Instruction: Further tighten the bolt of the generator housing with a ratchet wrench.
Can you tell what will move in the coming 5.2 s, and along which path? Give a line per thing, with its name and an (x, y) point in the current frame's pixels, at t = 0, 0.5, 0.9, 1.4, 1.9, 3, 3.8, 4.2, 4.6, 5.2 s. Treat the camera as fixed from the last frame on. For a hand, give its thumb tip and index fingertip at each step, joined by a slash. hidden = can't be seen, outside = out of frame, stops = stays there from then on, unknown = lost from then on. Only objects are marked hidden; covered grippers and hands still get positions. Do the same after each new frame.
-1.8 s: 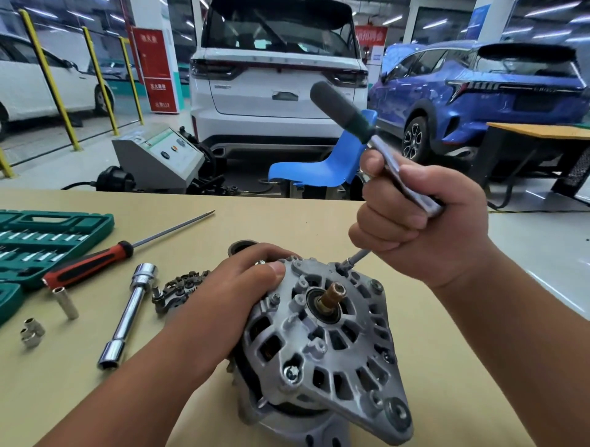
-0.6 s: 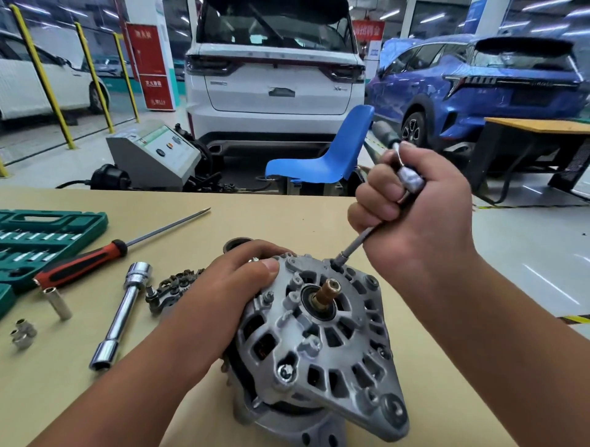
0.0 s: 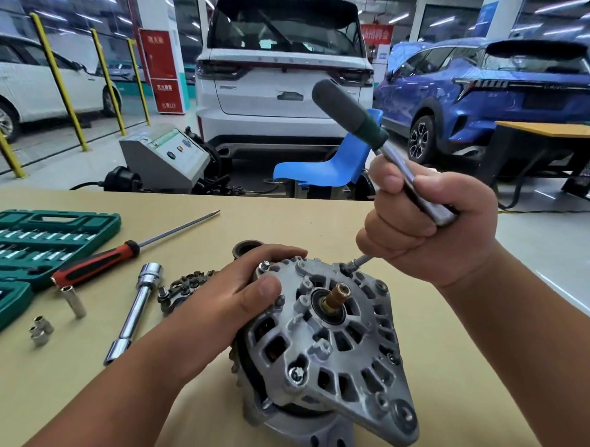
ratchet wrench with green and black handle: (395, 157) (407, 177) (386, 155) (397, 167) (400, 164) (396, 162) (413, 181) (392, 156) (387, 154) (384, 155)
left hand: (290, 278)/(300, 253) (292, 288)/(303, 252) (293, 284)/(301, 251) (296, 284)/(303, 251) (294, 285)/(302, 251) (293, 286)/(301, 251) (290, 292)/(304, 251) (294, 283)/(301, 250) stops
right hand: (397, 175)/(379, 183) (390, 158)/(400, 170) (386, 169)/(369, 176) (385, 162)/(384, 167) (388, 156)/(391, 169) (385, 162)/(389, 171) (400, 160)/(407, 177) (392, 170)/(378, 177) (388, 167)/(376, 174) (391, 172)/(377, 178)

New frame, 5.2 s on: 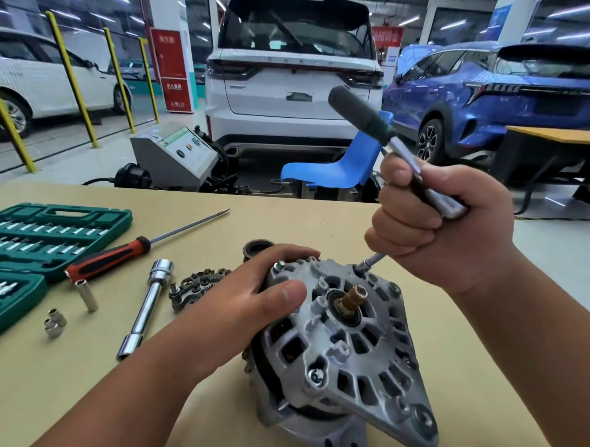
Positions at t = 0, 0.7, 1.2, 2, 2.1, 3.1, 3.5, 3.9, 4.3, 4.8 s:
ratchet wrench with green and black handle: (406, 157) (418, 170) (409, 155) (419, 183) (426, 179) (412, 195) (411, 182) (436, 239) (369, 184) (402, 152)
right hand: (412, 174)/(397, 180) (410, 160)/(413, 172) (411, 167)/(394, 168) (431, 140)/(412, 172) (445, 147)/(403, 159) (391, 187)/(375, 172) (409, 184)/(407, 206) (384, 256)/(373, 225) (388, 197)/(381, 206) (394, 174)/(389, 189)

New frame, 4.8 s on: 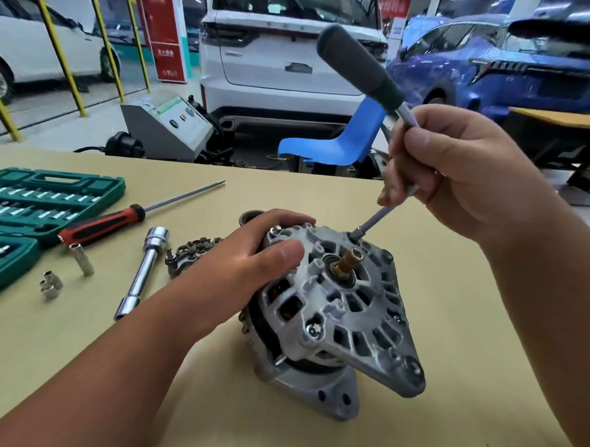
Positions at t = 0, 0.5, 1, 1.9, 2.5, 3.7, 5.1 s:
ratchet wrench with green and black handle: (406, 114) (438, 159) (408, 141) (486, 192) (436, 218) (414, 129) (428, 151)
right hand: (396, 138)/(390, 153) (413, 139)/(427, 136) (411, 125)/(409, 131) (422, 142)/(397, 138) (391, 235)/(367, 198) (418, 154)/(387, 87) (423, 127)/(411, 131)

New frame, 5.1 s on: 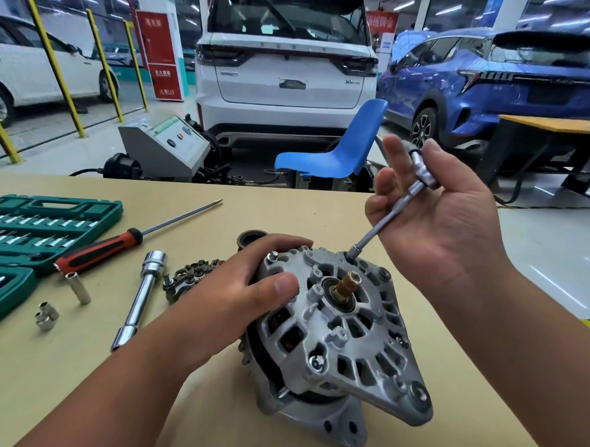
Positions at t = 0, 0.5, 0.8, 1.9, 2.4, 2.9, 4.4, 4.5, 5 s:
ratchet wrench with green and black handle: (421, 171) (430, 181) (423, 176) (404, 170) (398, 160) (398, 149) (419, 174) (419, 171) (422, 186)
right hand: (415, 148)/(404, 151) (427, 159)/(407, 158) (428, 159)/(408, 155) (397, 187)/(414, 196) (397, 170)/(367, 195) (397, 155)/(376, 116) (414, 135)/(409, 153) (437, 131)/(413, 146) (431, 137)/(409, 138)

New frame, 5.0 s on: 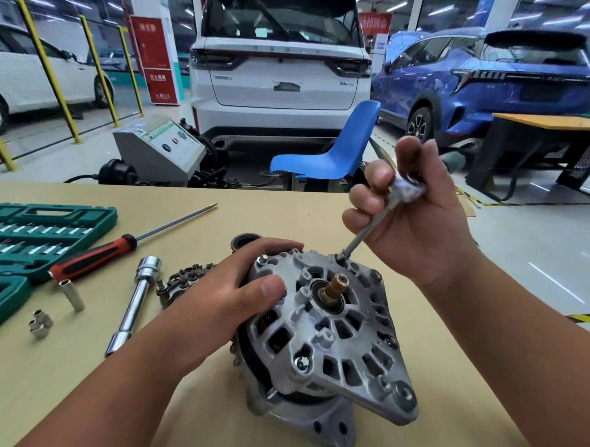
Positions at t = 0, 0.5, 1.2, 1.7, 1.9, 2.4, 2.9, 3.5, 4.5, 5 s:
ratchet wrench with green and black handle: (406, 188) (412, 186) (417, 196) (431, 241) (416, 218) (404, 189) (376, 145) (357, 150) (404, 167) (402, 166)
left hand: (288, 279)/(297, 240) (275, 343)/(299, 226) (301, 336)/(303, 242) (296, 329)/(301, 237) (298, 329)/(302, 236) (295, 327)/(300, 236) (292, 331)/(303, 235) (297, 333)/(303, 239) (304, 341)/(300, 242) (298, 333)/(303, 243)
right hand: (413, 141)/(391, 142) (426, 154)/(389, 172) (380, 158)/(368, 150) (358, 250)/(344, 225) (355, 237)/(356, 215) (400, 224)/(368, 203) (362, 165)/(344, 151) (351, 167)/(316, 159) (388, 150)/(381, 146) (392, 160)/(364, 143)

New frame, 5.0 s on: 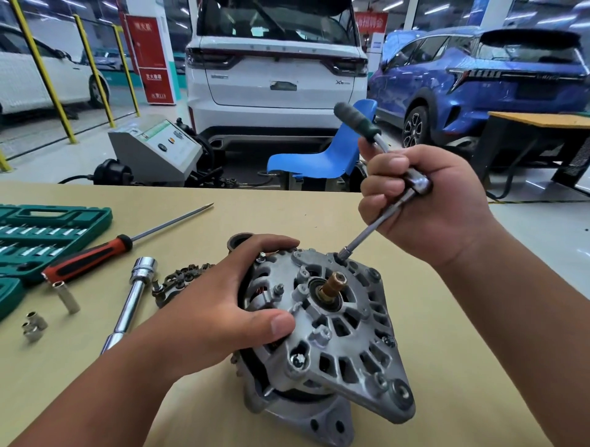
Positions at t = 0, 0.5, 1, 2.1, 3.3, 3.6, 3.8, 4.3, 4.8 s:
ratchet wrench with green and black handle: (398, 164) (408, 173) (412, 181) (412, 179) (365, 136) (346, 132) (347, 134) (340, 141) (351, 140)
silver generator (alternator): (321, 335) (320, 333) (322, 334) (322, 333) (332, 327) stops
left hand: (295, 333)/(300, 242) (285, 328)/(297, 244) (300, 328)/(300, 239) (297, 329)/(304, 239) (325, 309)/(311, 240) (326, 309)/(312, 240) (325, 308)/(312, 239) (323, 311)/(306, 224) (324, 304)/(308, 236)
right hand: (387, 158)/(360, 142) (390, 168)/(388, 149) (395, 159)/(400, 154) (391, 151)/(404, 154) (331, 100)/(334, 98) (321, 113)/(307, 105) (316, 112)/(301, 104) (315, 84)/(289, 92) (382, 102)/(337, 108)

